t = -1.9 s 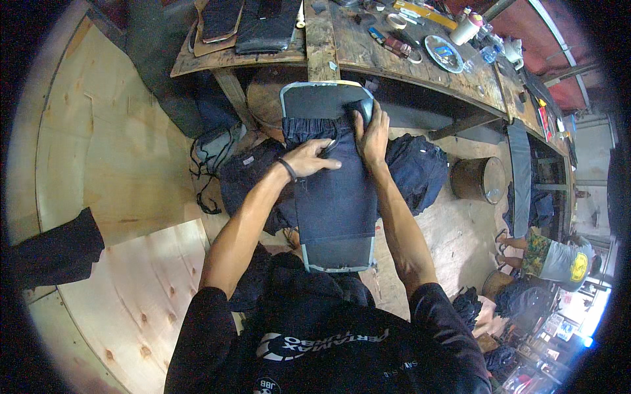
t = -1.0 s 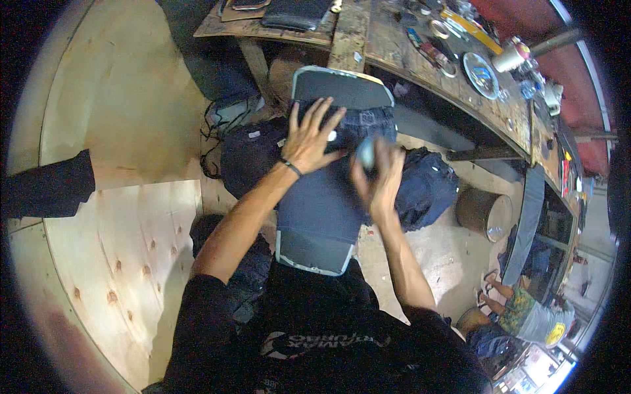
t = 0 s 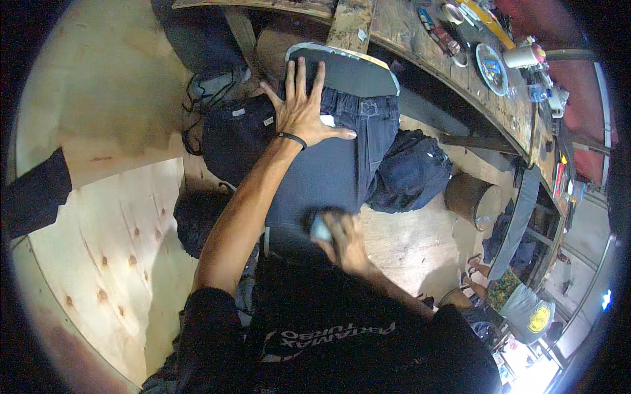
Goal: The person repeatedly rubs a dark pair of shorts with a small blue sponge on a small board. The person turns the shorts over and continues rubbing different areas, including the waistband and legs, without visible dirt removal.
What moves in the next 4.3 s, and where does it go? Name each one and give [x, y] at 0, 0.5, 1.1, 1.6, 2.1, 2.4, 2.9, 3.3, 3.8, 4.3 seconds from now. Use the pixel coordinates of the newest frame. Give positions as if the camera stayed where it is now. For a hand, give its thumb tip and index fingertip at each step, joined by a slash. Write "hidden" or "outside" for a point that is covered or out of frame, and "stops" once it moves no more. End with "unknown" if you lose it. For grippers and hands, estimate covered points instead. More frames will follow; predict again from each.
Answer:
small blue sponge: [320, 228] [309, 191] [363, 192] [409, 277] [361, 271] hidden hidden hidden [358, 186] [358, 203]
dark denim shorts: [327, 165] [340, 165] [317, 180] [385, 258] [419, 172] stops
dark denim shorts with DIOR print: [240, 140] [240, 140] [240, 140] [240, 140] [240, 140] [256, 145] [295, 286] [314, 224] [318, 151] [319, 158]
left hand: [349, 137]/[319, 62] [356, 136]/[328, 64] [284, 193]/[270, 173] [371, 263]/[380, 230] [249, 161]/[242, 152] [253, 139]/[247, 127] [284, 294]/[269, 281] [331, 187]/[321, 159] [371, 161]/[373, 124] [358, 134]/[366, 126]
right hand: [316, 234]/[324, 205] [305, 219]/[311, 191] [369, 178]/[359, 176] [423, 262]/[416, 259] [361, 256]/[360, 266] [340, 276]/[348, 267] [309, 295]/[314, 272] [381, 186]/[396, 168] [358, 177]/[370, 180] [337, 197]/[361, 191]

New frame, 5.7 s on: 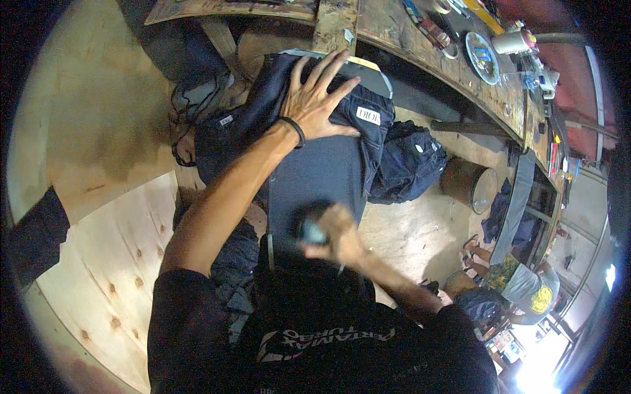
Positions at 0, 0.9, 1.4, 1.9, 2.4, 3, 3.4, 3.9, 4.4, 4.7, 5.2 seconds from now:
small blue sponge: [313, 230] [338, 207] [226, 198] [395, 71] [356, 165] [324, 202] [298, 224] [288, 217] [326, 174] [312, 217] [291, 281]
dark denim shorts with DIOR print: [320, 158] [310, 162] [321, 216] [324, 148] [323, 143] [327, 143] [328, 142] [333, 140] [326, 144] [323, 145] [273, 237]
left hand: [350, 134]/[359, 79] [357, 133]/[362, 75] [244, 235]/[237, 223] [351, 118]/[291, 62] [361, 105]/[328, 36] [365, 104]/[349, 41] [366, 105]/[354, 48] [368, 105]/[362, 47] [365, 101]/[357, 40] [294, 109]/[266, 90] [225, 229]/[216, 220]
right hand: [307, 231]/[317, 210] [315, 203]/[325, 179] [230, 226]/[241, 191] [379, 78]/[404, 67] [341, 168]/[359, 156] [316, 211]/[331, 197] [289, 218]/[301, 196] [283, 206]/[293, 183] [326, 164]/[337, 142] [372, 141]/[385, 147] [291, 283]/[309, 249]

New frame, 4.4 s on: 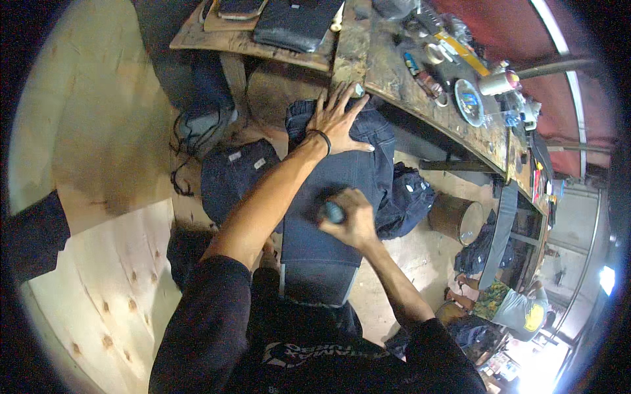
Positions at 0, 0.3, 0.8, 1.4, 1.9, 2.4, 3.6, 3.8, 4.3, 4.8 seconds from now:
small blue sponge: [333, 212] [320, 250] [299, 309] [312, 246] [283, 250] [294, 268] [336, 226] [251, 256] [356, 180] [372, 132]
dark denim shorts with DIOR print: [333, 185] [330, 186] [282, 268] [326, 200] [328, 197] [328, 200] [314, 239] [309, 254] [326, 222] [328, 193]
left hand: [369, 148]/[366, 93] [309, 154]/[283, 133] [236, 259]/[226, 250] [358, 194]/[379, 148] [368, 188]/[387, 134] [365, 184]/[382, 133] [284, 245]/[267, 224] [255, 275]/[252, 262] [309, 160]/[277, 147] [350, 183]/[327, 166]
right hand: [334, 203]/[344, 184] [373, 183]/[382, 189] [298, 311]/[317, 279] [316, 235]/[344, 217] [291, 245]/[297, 220] [298, 274]/[300, 250] [318, 236]/[336, 210] [251, 271]/[255, 243] [345, 188]/[371, 171] [361, 131]/[384, 122]

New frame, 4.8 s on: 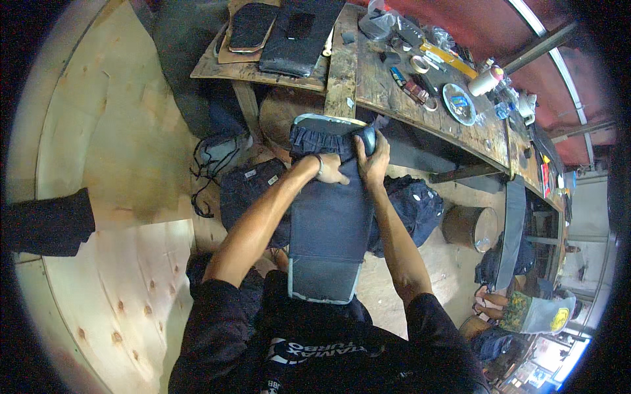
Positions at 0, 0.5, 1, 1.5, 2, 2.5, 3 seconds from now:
small blue sponge: [366, 139] [364, 138] [314, 198] [323, 257] [339, 245] [323, 193] [376, 200]
left hand: [350, 185]/[330, 174] [334, 169]/[322, 143] [346, 165]/[328, 111] [346, 162]/[315, 109] [349, 161]/[336, 105] [353, 159]/[331, 106] [313, 207]/[296, 189]
right hand: [356, 139]/[376, 130] [355, 136]/[374, 128] [309, 228]/[314, 201] [320, 252]/[324, 229] [328, 251]/[339, 225] [316, 216]/[327, 200] [372, 187]/[370, 180]

